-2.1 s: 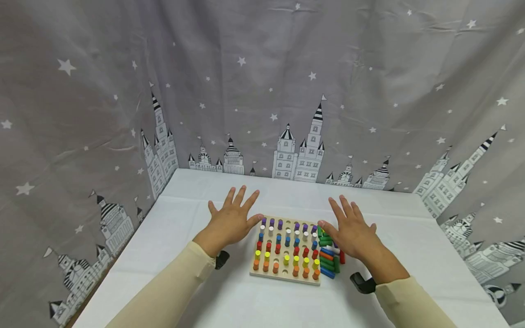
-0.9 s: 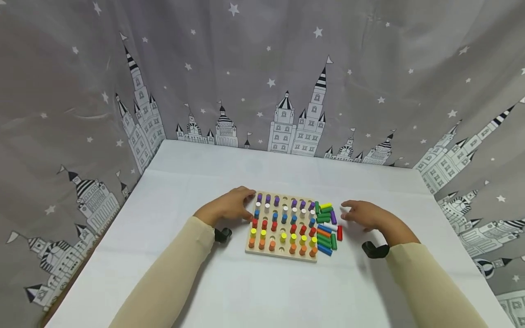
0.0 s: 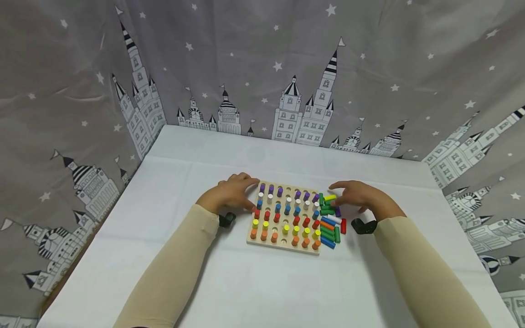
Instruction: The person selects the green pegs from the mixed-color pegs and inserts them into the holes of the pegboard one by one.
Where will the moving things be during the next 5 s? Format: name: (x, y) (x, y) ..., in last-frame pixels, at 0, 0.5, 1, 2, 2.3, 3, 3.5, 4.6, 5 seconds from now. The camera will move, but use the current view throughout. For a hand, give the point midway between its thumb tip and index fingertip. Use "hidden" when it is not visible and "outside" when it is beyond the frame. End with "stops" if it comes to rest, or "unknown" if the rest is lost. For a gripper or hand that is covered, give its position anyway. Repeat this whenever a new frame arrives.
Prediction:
green peg: (322, 200) (322, 200) (322, 197) (322, 180) (323, 177) (315, 176) (317, 174) (266, 172) (262, 178)
right hand: (319, 196) (311, 198) (309, 198) (311, 184) (313, 179) (304, 176) (306, 177) (252, 179) (250, 178)

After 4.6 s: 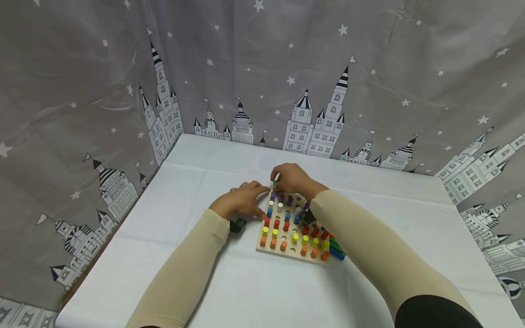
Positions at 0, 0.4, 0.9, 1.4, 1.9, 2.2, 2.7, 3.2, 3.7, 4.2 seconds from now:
green peg: (339, 210) (339, 210) (339, 210) (339, 210) (339, 210) (339, 210) (332, 205) (329, 194) (332, 188) (333, 184)
right hand: (263, 186) (261, 185) (265, 186) (326, 175) (330, 200) (328, 207) (322, 206) (317, 197) (319, 191) (318, 187)

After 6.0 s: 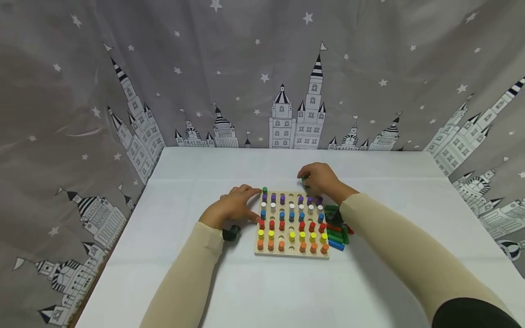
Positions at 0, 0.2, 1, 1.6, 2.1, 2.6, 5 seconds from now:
green peg: (304, 181) (297, 183) (286, 186) (280, 188) (284, 189) (280, 191) (274, 192)
right hand: (292, 180) (285, 182) (274, 187) (268, 189) (270, 188) (271, 189) (332, 217)

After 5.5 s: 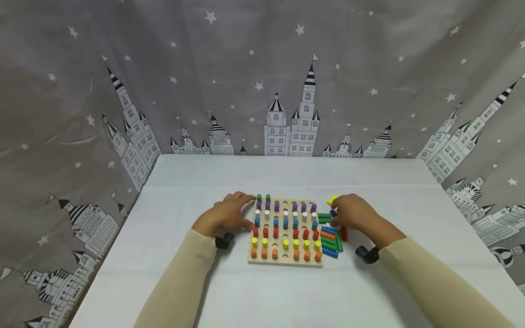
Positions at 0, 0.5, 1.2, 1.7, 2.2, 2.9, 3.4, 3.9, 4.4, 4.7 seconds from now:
green peg: (325, 216) (324, 215) (325, 210) (322, 212) (324, 200) (325, 201) (319, 197) (282, 197) (277, 200) (277, 199)
right hand: (320, 219) (315, 220) (315, 215) (311, 215) (312, 200) (311, 196) (305, 196) (270, 196) (266, 202) (281, 190)

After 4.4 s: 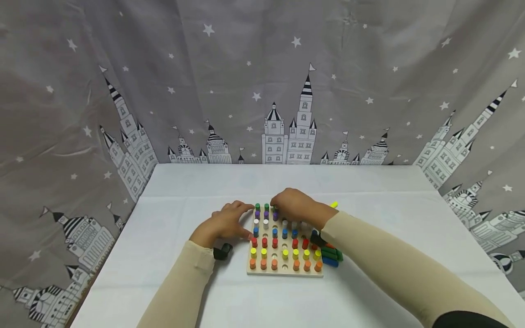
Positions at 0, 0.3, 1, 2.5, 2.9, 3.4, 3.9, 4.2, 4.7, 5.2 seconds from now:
green peg: (320, 226) (320, 226) (321, 224) (316, 202) (312, 196) (294, 203) (284, 207) stops
right hand: (264, 210) (280, 198) (308, 222) (305, 200) (299, 195) (281, 202) (270, 203) (271, 205) (307, 208) (328, 248)

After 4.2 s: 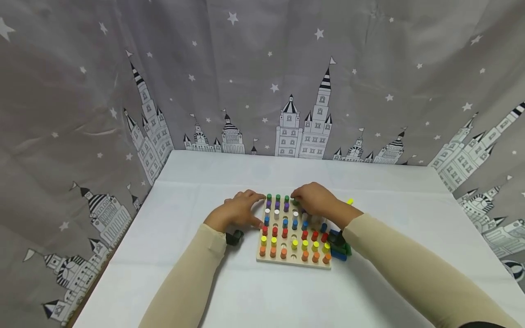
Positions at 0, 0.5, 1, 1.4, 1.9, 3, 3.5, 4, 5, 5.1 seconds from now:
green peg: (348, 247) (348, 247) (347, 244) (347, 235) (343, 214) (316, 193) (304, 195) stops
right hand: (283, 197) (318, 202) (337, 242) (335, 238) (329, 216) (303, 196) (292, 195) (294, 196) (325, 241) (324, 239)

